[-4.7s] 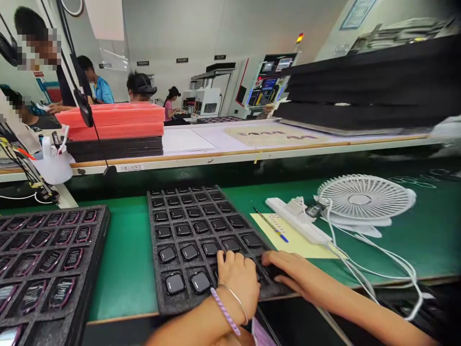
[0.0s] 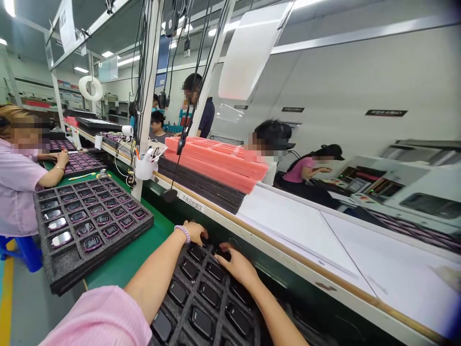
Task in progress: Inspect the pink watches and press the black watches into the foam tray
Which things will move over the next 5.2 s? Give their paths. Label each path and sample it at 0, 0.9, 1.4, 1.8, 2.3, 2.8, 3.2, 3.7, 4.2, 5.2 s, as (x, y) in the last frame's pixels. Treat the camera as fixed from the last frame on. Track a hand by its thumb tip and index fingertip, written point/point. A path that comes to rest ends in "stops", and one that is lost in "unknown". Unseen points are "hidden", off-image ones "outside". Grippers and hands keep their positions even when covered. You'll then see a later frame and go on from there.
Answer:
right hand: (217, 256)/(217, 249) (218, 257)/(222, 252) (217, 256)/(223, 251) (218, 256)/(224, 251) (218, 256)/(223, 253) (231, 252)/(230, 244) (263, 288)/(260, 274) (263, 288)/(266, 276) (263, 288)/(267, 279) (265, 290)/(267, 281)

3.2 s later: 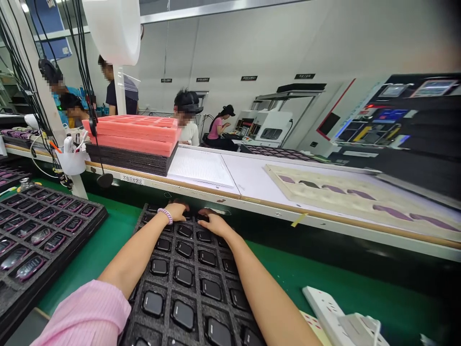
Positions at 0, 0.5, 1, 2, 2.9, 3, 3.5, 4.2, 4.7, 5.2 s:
left hand: (188, 219)/(188, 211) (188, 219)/(188, 210) (188, 219)/(187, 212) (188, 219)/(187, 212) (188, 219)/(188, 211) (188, 218)/(188, 211) (188, 219)/(188, 212) (157, 217)/(161, 208) (151, 224)/(154, 215) (150, 224)/(152, 217)
right hand: (199, 221)/(196, 213) (200, 221)/(200, 212) (199, 221)/(201, 214) (201, 221)/(201, 215) (200, 221)/(204, 217) (200, 222)/(204, 217) (201, 221)/(205, 219) (220, 225)/(217, 219) (217, 225)/(215, 218) (216, 224)/(217, 218)

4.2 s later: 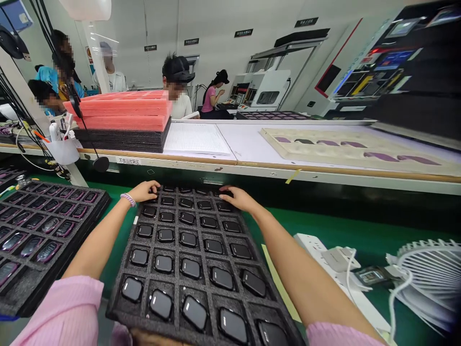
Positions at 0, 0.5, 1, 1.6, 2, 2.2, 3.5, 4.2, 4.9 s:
left hand: (158, 197)/(162, 188) (153, 203)/(156, 195) (153, 204)/(154, 197) (154, 204)/(153, 197) (154, 204)/(153, 197) (154, 204)/(153, 197) (153, 202)/(152, 198) (155, 202)/(152, 199) (162, 204)/(167, 197)
right hand: (219, 195)/(216, 191) (217, 195)/(214, 190) (215, 195)/(216, 189) (219, 194)/(219, 190) (219, 194)/(220, 191) (219, 194)/(220, 191) (218, 193)/(219, 191) (217, 193)/(221, 192) (194, 200)/(189, 195)

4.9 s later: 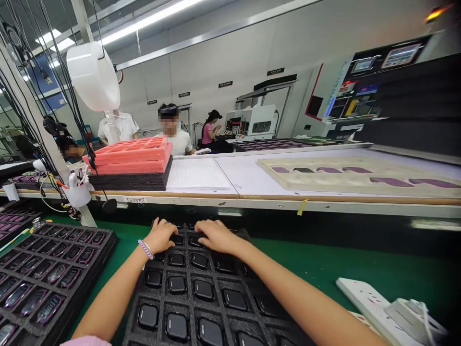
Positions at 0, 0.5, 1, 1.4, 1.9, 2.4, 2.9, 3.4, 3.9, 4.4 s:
left hand: (171, 243)/(175, 236) (175, 244)/(178, 235) (177, 245)/(180, 234) (177, 246)/(177, 236) (178, 245)/(176, 239) (179, 246)/(175, 240) (179, 246)/(175, 240) (179, 247)/(175, 241) (195, 244)/(195, 237) (222, 252)/(219, 242)
right hand: (204, 238)/(199, 233) (198, 244)/(194, 237) (198, 246)/(195, 235) (199, 246)/(196, 237) (199, 246)/(199, 238) (199, 247)/(199, 238) (199, 246)/(200, 239) (199, 247)/(200, 240) (227, 238)/(222, 232) (241, 252)/(236, 242)

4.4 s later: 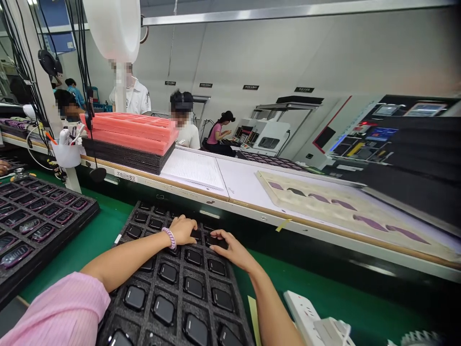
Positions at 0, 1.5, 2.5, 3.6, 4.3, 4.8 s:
left hand: (194, 242)/(194, 232) (194, 243)/(190, 237) (194, 243)/(190, 236) (134, 232)/(141, 226) (132, 241)/(141, 231) (133, 241)/(138, 228)
right hand: (211, 245)/(210, 236) (211, 244)/(217, 241) (211, 244)/(218, 241) (177, 241)/(174, 234) (155, 247)/(151, 236) (155, 247)/(151, 235)

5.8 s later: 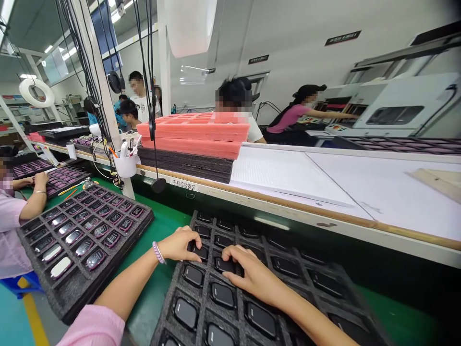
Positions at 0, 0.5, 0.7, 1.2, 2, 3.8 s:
left hand: (200, 264)/(198, 249) (201, 265)/(197, 250) (201, 265)/(197, 250) (200, 265)/(196, 250) (200, 263)/(196, 250) (255, 289)/(261, 281)

